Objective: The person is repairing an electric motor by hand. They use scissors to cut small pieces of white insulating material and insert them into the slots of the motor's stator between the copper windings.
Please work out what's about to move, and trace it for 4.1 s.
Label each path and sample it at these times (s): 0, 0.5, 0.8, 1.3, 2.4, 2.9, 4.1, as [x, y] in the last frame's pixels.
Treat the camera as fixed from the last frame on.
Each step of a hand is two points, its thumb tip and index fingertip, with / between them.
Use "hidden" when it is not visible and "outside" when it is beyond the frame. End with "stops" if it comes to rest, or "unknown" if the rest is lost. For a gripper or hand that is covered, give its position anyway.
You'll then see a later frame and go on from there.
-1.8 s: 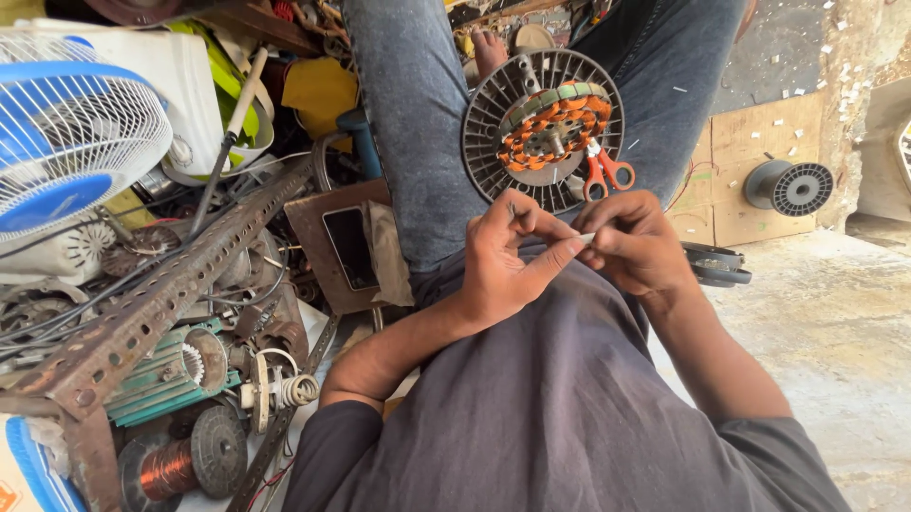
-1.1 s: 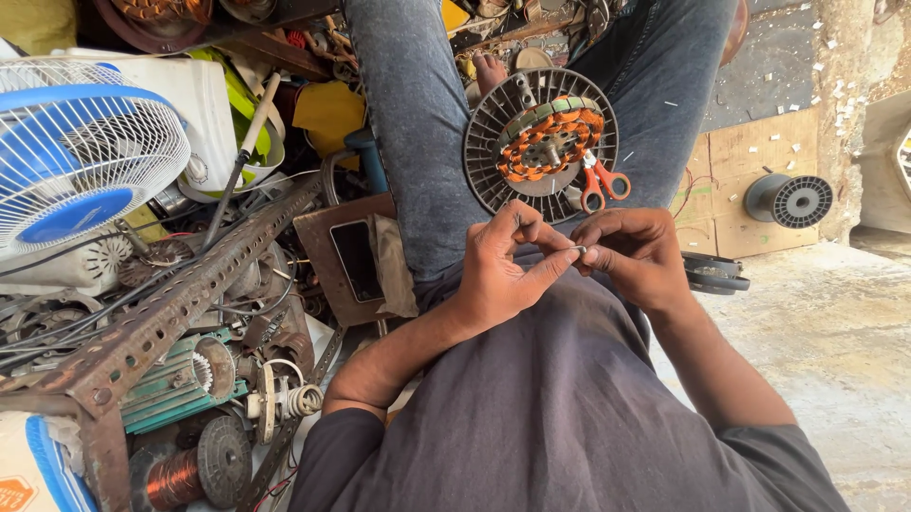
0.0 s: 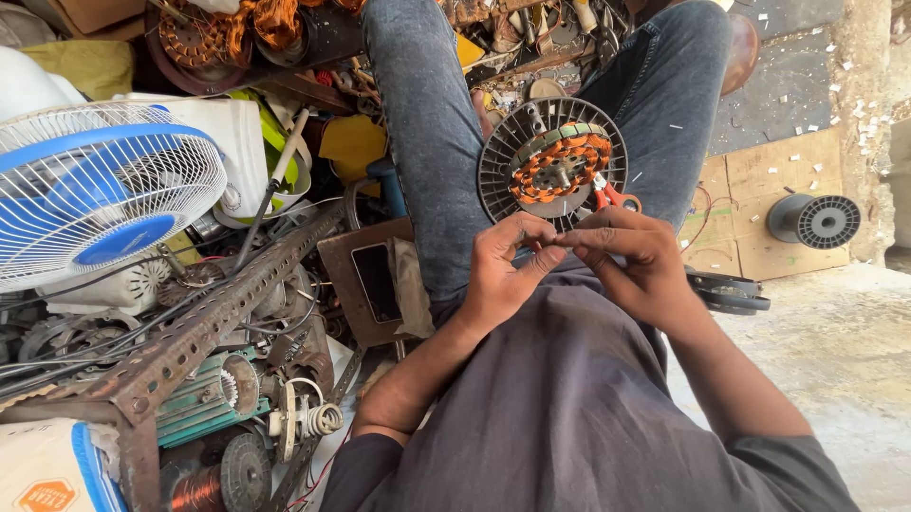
stator with copper windings: [559, 164] [559, 164] [559, 164] [559, 164] [552, 137] stops
small white insulation piece: [555, 243] [570, 246] [568, 248] [566, 236] [563, 150] stops
left hand: [563, 252]/[556, 241] [563, 240]/[563, 243] [564, 242]/[559, 242] [563, 234]/[562, 229] [553, 179]/[552, 161] [560, 179]/[558, 158] [561, 186]/[558, 164]
right hand: [580, 249]/[567, 234] [576, 251]/[576, 242] [574, 258]/[576, 252] [570, 244]/[575, 231] [568, 149]/[572, 143] [557, 142]/[564, 136] [575, 141]/[575, 138]

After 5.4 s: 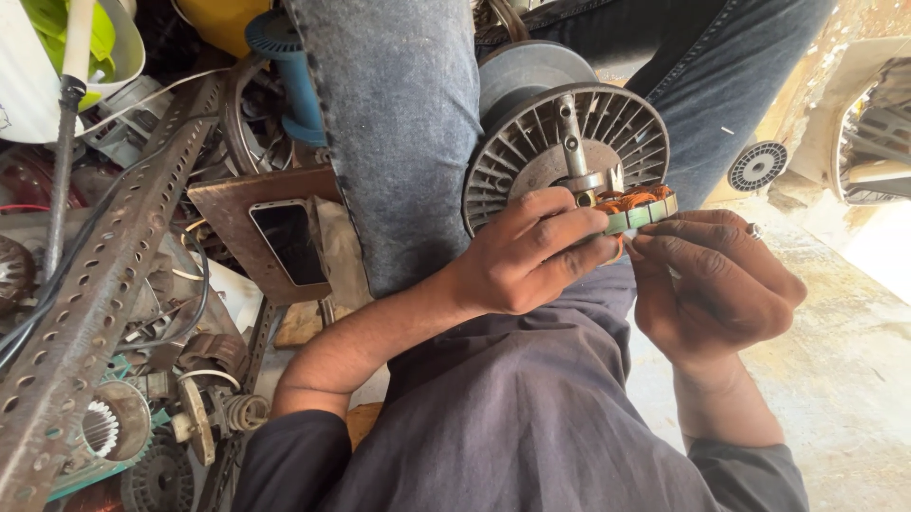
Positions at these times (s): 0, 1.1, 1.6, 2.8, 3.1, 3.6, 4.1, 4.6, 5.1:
orange-handled scissors: [615, 181] [615, 181] [615, 181] [615, 181] [615, 181] [615, 181] [667, 218] [679, 212] [678, 214]
stator with copper windings: [612, 212] [600, 218] [587, 225] [578, 211] [577, 206] [625, 232] stops
small white insulation piece: [629, 235] [611, 245] [611, 241] hidden hidden hidden hidden hidden hidden
left hand: [613, 260]/[624, 240] [587, 258]/[611, 244] [589, 241]/[592, 154] [605, 237]/[585, 179] [611, 236]/[592, 170] [585, 272]/[576, 207] [617, 267]/[633, 258] [609, 293]/[626, 286] [601, 288]/[604, 272]
right hand: [638, 225]/[646, 233] [627, 238]/[626, 240] [622, 235]/[629, 240] [618, 257]/[643, 241] [616, 245]/[644, 237] [718, 274]/[751, 245] [658, 263]/[707, 228] [671, 274]/[687, 235] [674, 277]/[691, 239]

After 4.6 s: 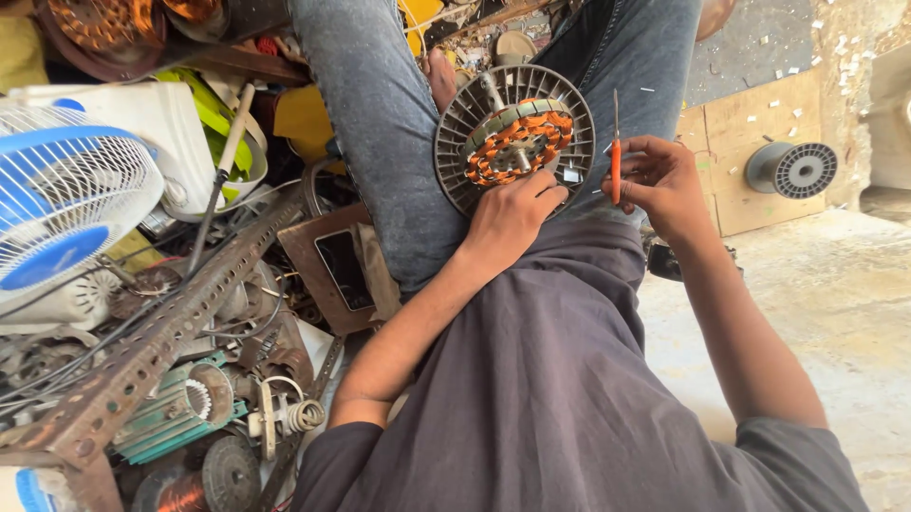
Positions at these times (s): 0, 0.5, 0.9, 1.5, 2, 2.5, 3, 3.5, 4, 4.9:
orange-handled scissors: [616, 151] [617, 152] [613, 158] [583, 219] [545, 242] [546, 244] [546, 241] [545, 237] [539, 235] [532, 234]
small white insulation piece: hidden [552, 191] [533, 198] [517, 204] [518, 200] [519, 209] [515, 208] [512, 202] stops
left hand: [550, 201]/[562, 192] [542, 198]/[541, 186] [533, 196]/[526, 191] [515, 201]/[515, 194] [511, 209]/[512, 202] [514, 214]/[512, 207] [511, 211]/[509, 206] [514, 217]/[508, 181] [503, 200]/[505, 193] [504, 200]/[504, 192]
right hand: [606, 183]/[611, 152] [610, 185]/[615, 153] [606, 194]/[610, 160] [579, 243]/[577, 209] [532, 277]/[529, 232] [529, 279]/[528, 237] [530, 274]/[532, 247] [533, 262]/[538, 243] [528, 268]/[535, 240] [519, 264]/[525, 237]

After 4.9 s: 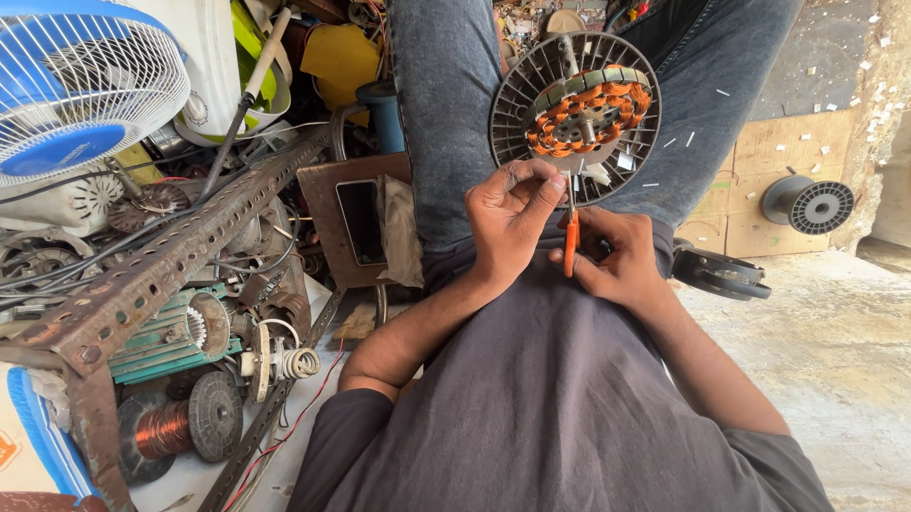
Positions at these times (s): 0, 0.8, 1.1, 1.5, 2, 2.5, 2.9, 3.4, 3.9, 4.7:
orange-handled scissors: [572, 223] [660, 150] [635, 155] [624, 156] stops
small white insulation piece: [571, 182] [551, 187] [553, 203] [581, 208] [588, 219] [591, 222] [587, 215] [591, 221] [592, 223] [626, 150]
left hand: [557, 182]/[558, 173] [548, 191]/[547, 182] [546, 205]/[547, 197] [569, 207]/[566, 196] [583, 214]/[574, 207] [585, 218]/[580, 202] [585, 223]/[585, 208] [581, 214]/[581, 211] [588, 217]/[583, 215] [580, 154]/[571, 135]
right hand: [554, 252]/[565, 226] [643, 171]/[673, 147] [619, 177]/[634, 158] [604, 209]/[597, 199] [592, 223]/[592, 218] [586, 220]/[595, 217] [598, 215]/[592, 208] [603, 224]/[599, 217] [599, 226]/[598, 221] [634, 147]/[639, 143]

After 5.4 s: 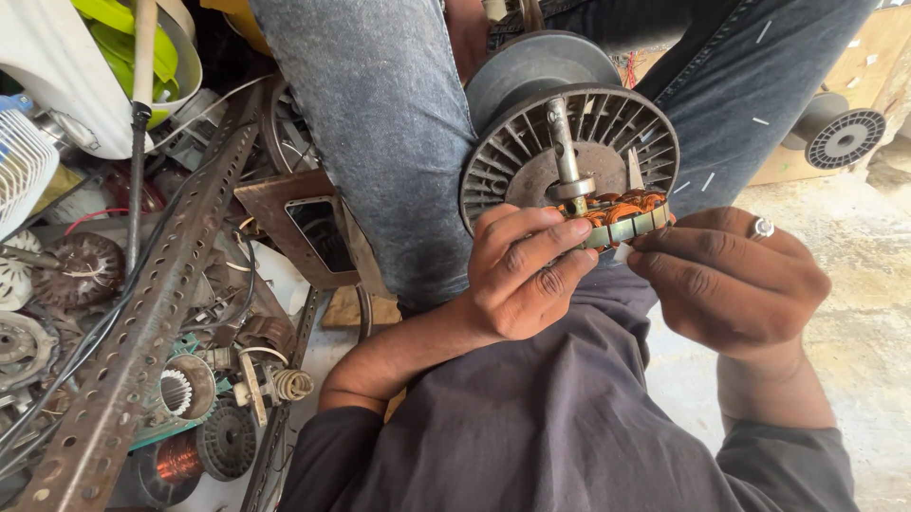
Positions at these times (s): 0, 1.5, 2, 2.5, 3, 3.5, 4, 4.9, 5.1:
orange-handled scissors: [633, 174] [633, 174] [633, 174] [633, 174] [633, 174] [633, 174] [633, 174] [667, 210] [649, 253]
stator with copper windings: [608, 222] [588, 237] [569, 239] [569, 245] [585, 222] [571, 203] [603, 231] stops
small white insulation piece: [623, 252] [589, 264] [575, 262] [591, 261] [603, 258] hidden hidden hidden hidden
small white insulation piece: hidden hidden hidden hidden hidden hidden hidden [597, 289] [575, 302]
left hand: [594, 256]/[591, 249] [579, 270]/[591, 261] [575, 258]/[567, 221] [586, 275]/[559, 184] [598, 254]/[554, 175] [588, 229]/[573, 194] [553, 253]/[537, 185] [604, 308]/[603, 301] [579, 300]/[576, 291]
right hand: [636, 239]/[637, 245] [608, 255]/[600, 257] [600, 256]/[584, 256] [592, 261]/[611, 250] [604, 262]/[636, 251] [596, 244]/[645, 239] [689, 244]/[716, 231] [656, 274]/[688, 239] [641, 323]/[660, 281]

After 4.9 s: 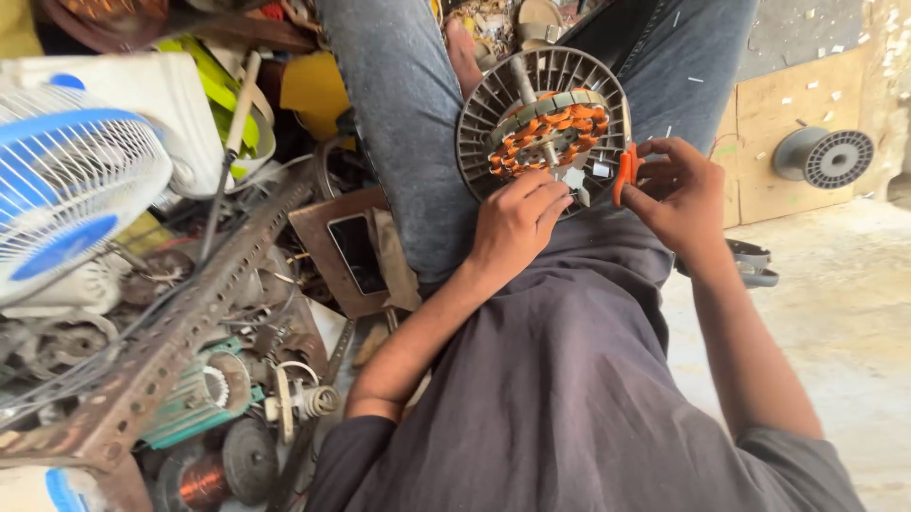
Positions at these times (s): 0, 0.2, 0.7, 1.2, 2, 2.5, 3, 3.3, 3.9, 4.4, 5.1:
orange-handled scissors: [628, 161] [617, 192] [569, 248] [570, 248] [573, 243] [566, 243] [566, 247] [571, 244] [618, 157] [595, 166] [595, 166]
small white insulation piece: [558, 182] [546, 205] [554, 210] [553, 216] [534, 212] [544, 212] [544, 211] [547, 217] [553, 226] [579, 244] [586, 268]
left hand: [568, 201]/[565, 191] [548, 202]/[545, 194] [549, 215]/[550, 212] [547, 217]/[546, 210] [539, 217]/[540, 186] [537, 209]/[539, 204] [538, 212]/[539, 206] [541, 216]/[540, 213] [545, 230]/[535, 214] [567, 249]/[543, 230] [581, 274]/[554, 265]
right hand: [617, 189]/[635, 155] [606, 220]/[613, 180] [554, 283]/[558, 236] [557, 283]/[559, 243] [559, 272]/[564, 240] [550, 274]/[555, 238] [553, 279]/[558, 248] [557, 268]/[566, 245] [617, 186]/[633, 164] [597, 239]/[592, 233] [594, 268]/[590, 256]

